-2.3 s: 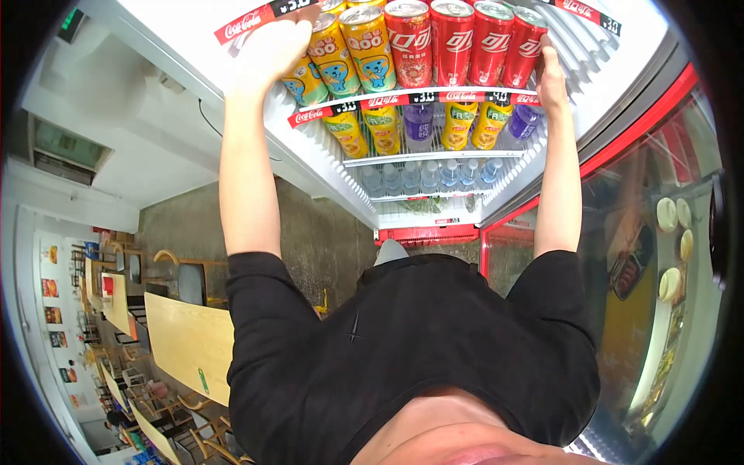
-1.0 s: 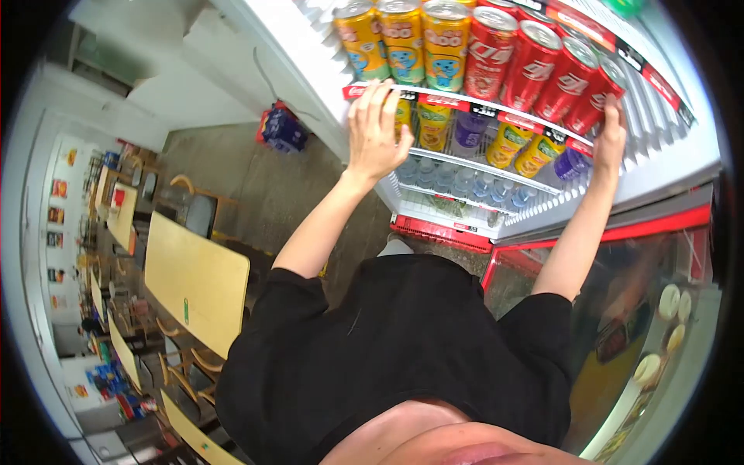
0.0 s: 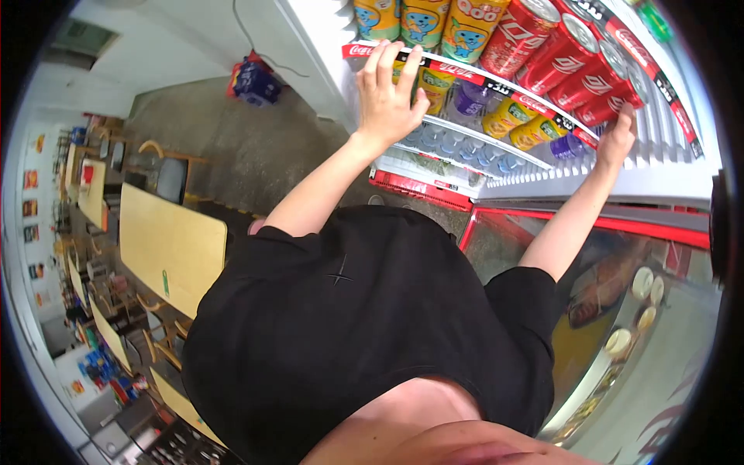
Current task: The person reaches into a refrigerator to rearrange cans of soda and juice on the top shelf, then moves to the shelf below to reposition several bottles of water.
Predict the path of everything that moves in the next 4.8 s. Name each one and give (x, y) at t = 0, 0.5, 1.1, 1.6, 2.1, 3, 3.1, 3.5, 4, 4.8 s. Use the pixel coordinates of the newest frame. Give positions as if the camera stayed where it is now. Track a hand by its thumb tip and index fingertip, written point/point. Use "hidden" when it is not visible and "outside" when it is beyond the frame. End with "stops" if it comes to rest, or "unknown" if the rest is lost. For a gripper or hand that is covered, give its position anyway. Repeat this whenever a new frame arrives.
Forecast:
left hand: (419, 91)/(420, 51) (415, 92)/(420, 54) (416, 94)/(420, 56) (388, 119)/(391, 89) (401, 126)/(395, 84) (415, 64)/(411, 44) (415, 63)/(412, 42) (417, 62)/(413, 40) (421, 62)/(413, 38) (418, 62)/(410, 46)
right hand: (624, 104)/(616, 96) (651, 130)/(627, 94) (654, 130)/(639, 102) (645, 132)/(639, 115) (482, 127)/(489, 111) (440, 99)/(454, 82) (442, 95)/(456, 85) (438, 93)/(453, 83) (427, 91)/(444, 74) (427, 95)/(443, 71)

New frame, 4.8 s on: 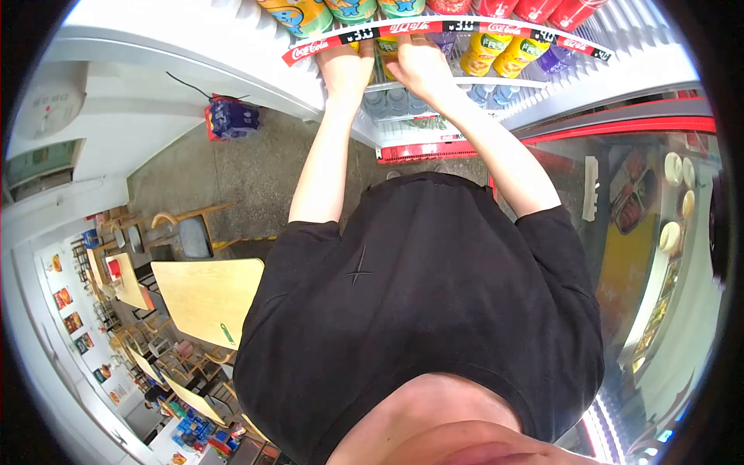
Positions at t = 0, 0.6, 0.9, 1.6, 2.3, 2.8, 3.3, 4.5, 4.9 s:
yellow juice bottle: hidden (355, 47) (356, 47) (356, 46) (356, 46) (353, 47) (373, 72) (357, 47) (357, 46)
purple-label drink bottle: (446, 48) (446, 48) (446, 48) (446, 48) (446, 48) (446, 48) (446, 48) (434, 45) (425, 40)
right hand: (392, 63)/(396, 32) (392, 62)/(402, 35) (392, 61)/(400, 35) (394, 55)/(395, 33) (375, 35)/(377, 25) (363, 24)/(369, 12) (379, 53)/(376, 34) (423, 55)/(452, 36) (410, 42)/(436, 33)

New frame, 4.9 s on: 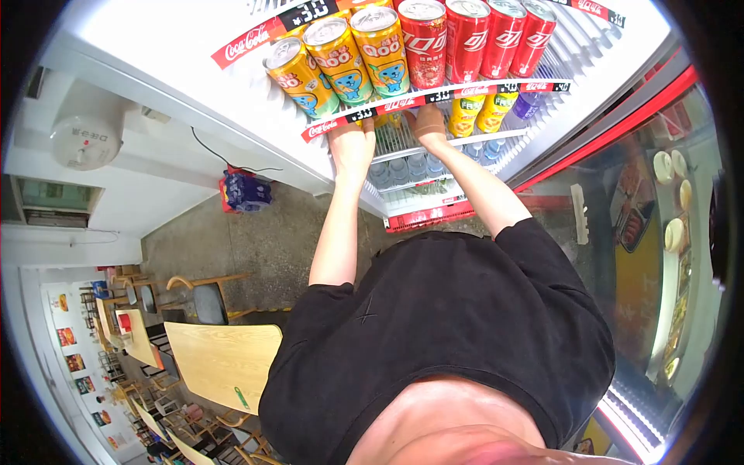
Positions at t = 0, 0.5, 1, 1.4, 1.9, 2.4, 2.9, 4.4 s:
yellow juice bottle: (359, 123) (359, 124) (358, 124) (357, 123) (372, 144) stops
yellow Fresh drink bottle: (466, 115) (466, 115) (466, 114) (460, 113) (434, 117) stops
yellow Fresh drink bottle: (495, 112) (495, 112) (495, 112) (495, 112) (495, 112) (495, 112) (495, 109) (468, 102)
right hand: (403, 115)/(424, 103) (423, 160)/(436, 142) (457, 129)/(480, 115) (449, 126)/(471, 116) (430, 135)/(448, 119) (472, 150)/(490, 136) (485, 122)/(504, 110) (472, 125)/(488, 114)

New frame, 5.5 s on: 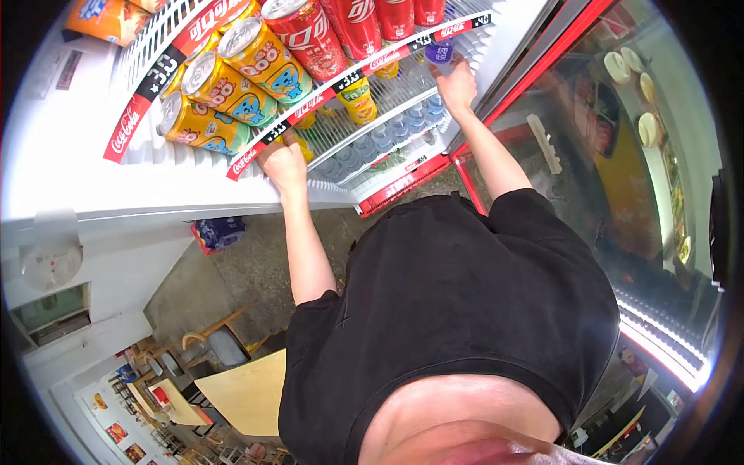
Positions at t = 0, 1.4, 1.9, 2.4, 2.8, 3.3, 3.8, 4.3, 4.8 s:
yellow juice bottle: (301, 148) (301, 149) (300, 148) (286, 148) stops
yellow Fresh drink bottle: (358, 101) (375, 86) (409, 72) stops
left hand: (288, 125)/(273, 130) (287, 129)/(266, 127) (291, 130)/(256, 135) (345, 165)/(314, 150) (341, 132)/(320, 116) (330, 108)/(304, 90) (349, 132)/(325, 111) (359, 145)/(333, 124) (352, 148)/(333, 124)
right hand: (430, 67)/(455, 60) (373, 107)/(388, 81) (402, 89)/(419, 70) stops

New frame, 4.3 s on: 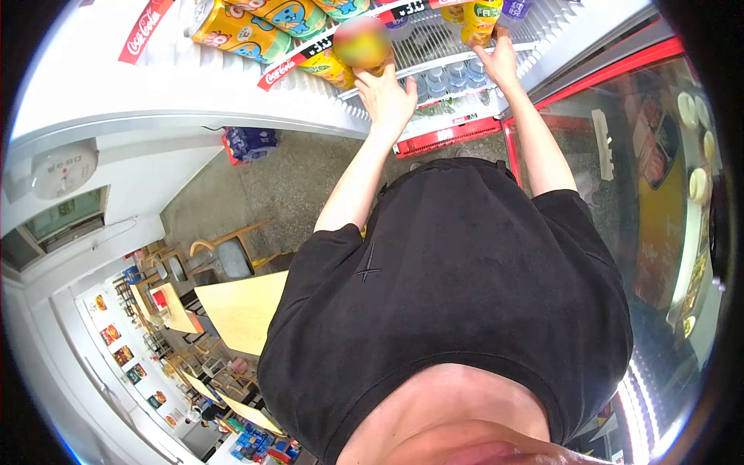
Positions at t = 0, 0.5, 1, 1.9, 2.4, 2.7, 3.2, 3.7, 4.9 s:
left hand: (410, 81)/(386, 53) (402, 83)/(387, 53) (402, 79)/(389, 54) (396, 110)/(386, 82) (370, 95)/(354, 76) (369, 90)/(356, 73) (375, 85)/(357, 67) (379, 90)/(360, 68) (379, 111)/(361, 86)

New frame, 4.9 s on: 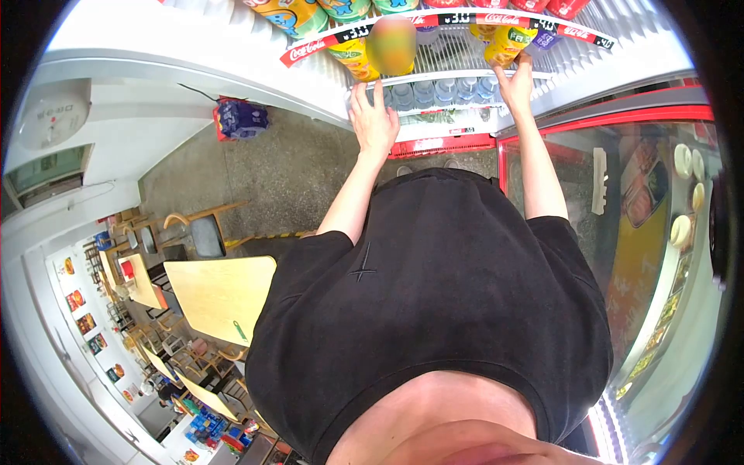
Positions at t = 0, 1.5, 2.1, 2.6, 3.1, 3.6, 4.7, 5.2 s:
purple-label drink bottle: (427, 35) (430, 38) (432, 42) (437, 46) stops
yellow Fresh drink bottle: (509, 45) (508, 46) (508, 46) (508, 46) (508, 46) (508, 45) (477, 42) (473, 45)
right hand: (491, 62)/(515, 50) (417, 46)/(441, 23) (422, 53)/(445, 30) (430, 71)/(454, 47) (500, 71)/(535, 61) (491, 63)/(518, 49) (462, 63)/(487, 46) (492, 47)/(511, 34)

